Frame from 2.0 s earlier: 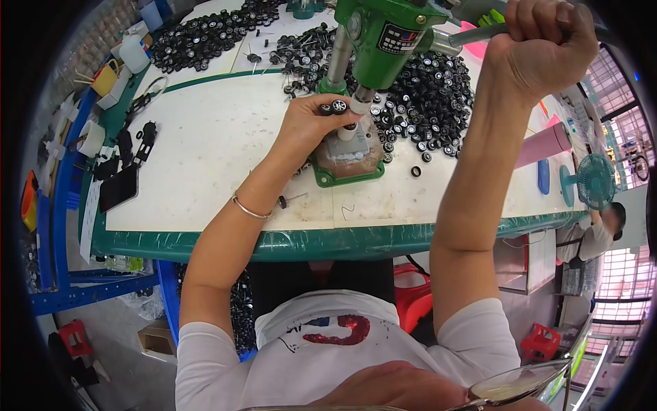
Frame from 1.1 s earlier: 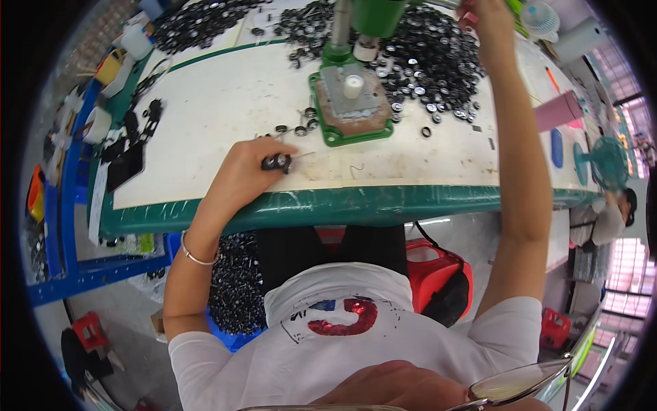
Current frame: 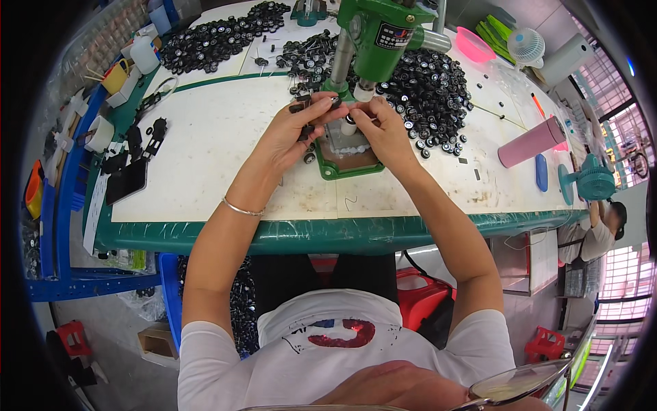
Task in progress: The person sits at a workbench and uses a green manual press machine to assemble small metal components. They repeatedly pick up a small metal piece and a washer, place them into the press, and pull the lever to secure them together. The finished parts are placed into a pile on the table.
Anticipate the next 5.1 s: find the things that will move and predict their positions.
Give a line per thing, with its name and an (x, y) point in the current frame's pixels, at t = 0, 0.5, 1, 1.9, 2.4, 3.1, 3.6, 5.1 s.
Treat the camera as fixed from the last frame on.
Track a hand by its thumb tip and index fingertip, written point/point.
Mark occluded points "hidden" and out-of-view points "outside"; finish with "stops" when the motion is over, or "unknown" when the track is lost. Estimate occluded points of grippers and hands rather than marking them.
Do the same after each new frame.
metal press lever: (441, 16) (441, 16) (439, 4) (463, 22) (454, 17) (443, 13) stops
bunch of black toy wheels on axles: (311, 113) (327, 102) (332, 100) (333, 106) (332, 96) (308, 148) (280, 116) (335, 100)
black toy wheel: hidden hidden hidden hidden hidden hidden (397, 119) (352, 120)
left hand: (328, 100)/(334, 96) (350, 115)/(346, 111) (359, 109)/(354, 100) (359, 117)/(356, 104) (346, 97)/(347, 98) (313, 159)/(299, 152) (304, 120)/(299, 117) (362, 111)/(356, 105)
right hand: (354, 114)/(351, 109) (435, 71)/(413, 68) outside outside/(536, 13) unknown

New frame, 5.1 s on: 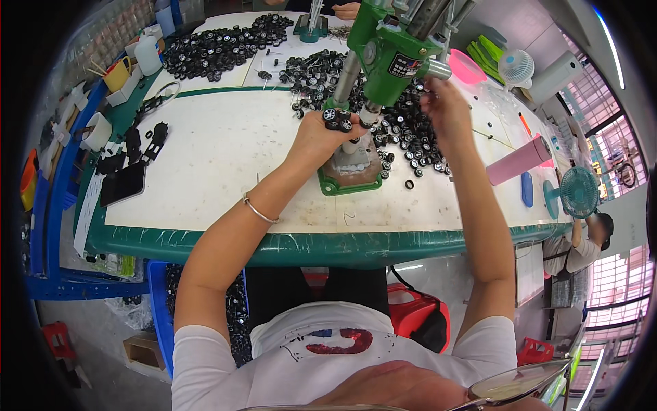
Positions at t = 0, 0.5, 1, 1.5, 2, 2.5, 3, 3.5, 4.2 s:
metal press lever: (452, 29) (446, 38) (450, 47) (462, 57) (444, 44) (446, 38) stops
bunch of black toy wheels on axles: (338, 119) (336, 121) (334, 122) (332, 126) (293, 113) (302, 147) (283, 130) (309, 126) (331, 117)
black toy wheel: hidden hidden hidden hidden hidden hidden (395, 127) (354, 137) (353, 140)
left hand: (363, 131)/(356, 125) (364, 131)/(358, 126) (365, 131)/(357, 127) (359, 135)/(355, 130) (313, 100)/(313, 105) (305, 158)/(302, 145) (307, 124)/(311, 120) (333, 132)/(333, 121) (359, 129)/(349, 129)
right hand: (435, 79)/(423, 76) outside outside/(500, 4) (527, 22)/(522, 46) outside (407, 120)/(405, 115) (395, 131)/(392, 127) (356, 132)/(360, 140) (446, 74)/(434, 85)

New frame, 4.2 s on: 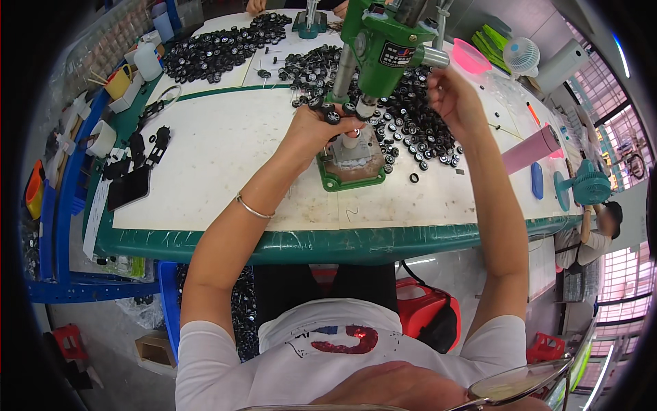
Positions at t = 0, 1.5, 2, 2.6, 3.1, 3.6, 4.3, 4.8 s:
metal press lever: (442, 23) (459, 41) (450, 11) (442, 24) stops
bunch of black toy wheels on axles: (331, 112) (333, 121) (292, 112) (170, 243) hidden hidden hidden hidden
second bunch of black toy wheels on axles: hidden hidden hidden (242, 185) (239, 184) (268, 153) (314, 113) (354, 121)
black toy wheel: hidden hidden hidden (420, 154) (423, 158) (416, 139) (353, 134) (354, 134)
left hand: (359, 123)/(349, 123) (362, 132)/(359, 125) (315, 96)/(315, 102) (181, 263)/(179, 245) (238, 193)/(239, 183) (263, 127)/(269, 118) (311, 121)/(315, 115) (346, 129)/(346, 124)
right hand: (446, 63)/(435, 74) outside/(509, 15) outside (418, 158)/(417, 149) (422, 165)/(419, 153) (415, 146)/(413, 138) (353, 141)/(351, 128) (367, 125)/(364, 111)

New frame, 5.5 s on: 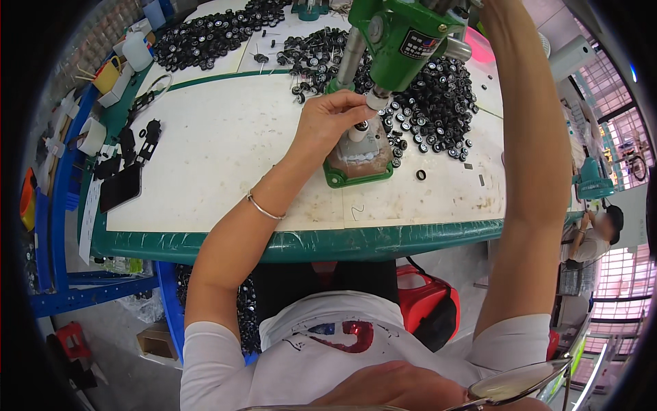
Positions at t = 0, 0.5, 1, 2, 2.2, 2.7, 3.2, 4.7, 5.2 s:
metal press lever: (469, 15) (487, 28) (477, 20) (469, 21) stops
second bunch of black toy wheels on axles: (370, 108) (367, 111) (366, 110) (293, 159) (290, 158) (304, 115) (292, 123) (208, 73) (329, 111)
black toy wheel: hidden hidden hidden (415, 138) (413, 138) (380, 121) (362, 126) stops
left hand: (370, 115)/(373, 109) (365, 116)/(367, 112) (371, 116)/(370, 99) (294, 162)/(289, 157) (291, 161)/(292, 154) (331, 120)/(326, 119) (317, 125)/(318, 126) (235, 67)/(236, 66) (360, 119)/(358, 113)

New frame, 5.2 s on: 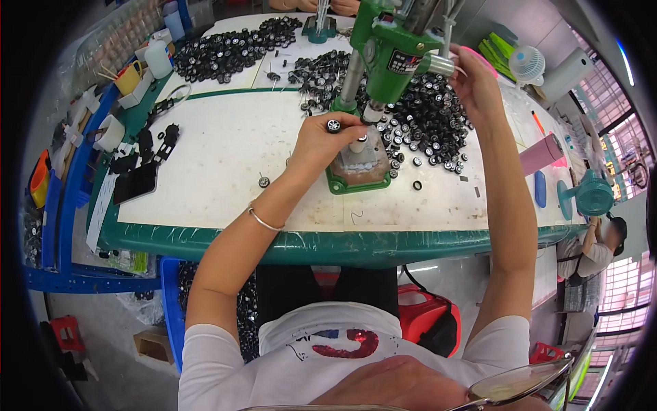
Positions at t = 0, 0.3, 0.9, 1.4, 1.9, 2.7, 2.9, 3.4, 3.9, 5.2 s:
metal press lever: (450, 27) (444, 22) (447, 45) (467, 56) (453, 25) (447, 40) (447, 40) (447, 40) (447, 40) (451, 31)
second bunch of black toy wheels on axles: (334, 126) (331, 121) (337, 126) (338, 132) (339, 113) (281, 155) (275, 142) (277, 155) (312, 130) (349, 124)
black toy wheel: (361, 137) (361, 137) (361, 137) (361, 137) (351, 128) hidden hidden hidden hidden hidden
black toy wheel: hidden hidden hidden hidden hidden hidden hidden (400, 155) (369, 128) (361, 139)
black wheel with metal axle: (290, 162) (290, 162) (290, 162) (290, 162) (290, 162) (290, 162) (290, 162) (310, 144) (331, 126) hidden
left hand: (361, 133)/(359, 128) (360, 124)/(358, 119) (367, 129)/(366, 124) (363, 132)/(366, 126) (351, 109)/(353, 104) (274, 153)/(282, 150) (273, 145)/(283, 137) (265, 150)/(277, 149) (321, 136)/(319, 127) (370, 129)/(366, 127)
right hand: (460, 49)/(447, 49) outside outside (558, 20)/(542, 46) outside (447, 91)/(439, 88) (417, 143)/(416, 135) (404, 161)/(401, 153) (372, 131)/(369, 125) outside

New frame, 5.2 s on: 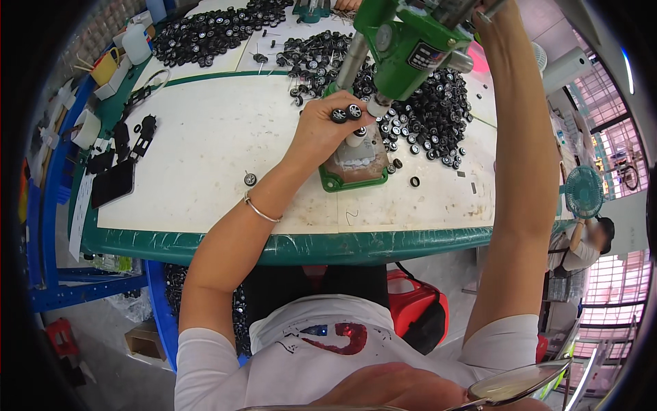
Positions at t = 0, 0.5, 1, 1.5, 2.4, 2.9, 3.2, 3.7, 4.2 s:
metal press lever: (472, 23) (482, 36) (509, 59) (463, 23) (463, 23) (463, 22) (463, 22) (463, 22) (470, 32)
second bunch of black toy wheels on axles: (346, 114) (341, 114) (340, 120) (342, 110) (230, 162) (316, 120) (321, 116) (341, 110) (349, 107)
black toy wheel: hidden hidden hidden hidden (399, 159) (360, 130) stops
black wheel with metal axle: (250, 179) (250, 179) (250, 179) (250, 179) (238, 160) (325, 105) (334, 113) hidden hidden
left hand: (369, 120)/(364, 117) (364, 122)/(360, 118) (364, 127)/(361, 119) (366, 119)/(367, 101) (235, 167)/(241, 153) (324, 131)/(329, 110) (332, 123)/(337, 106) (363, 118)/(357, 113) (367, 117)/(367, 110)
right hand: outside outside/(537, 4) (572, 36)/(557, 63) outside (399, 161)/(396, 150) (357, 136)/(353, 121) (359, 137)/(357, 118) (462, 79)/(451, 66) outside

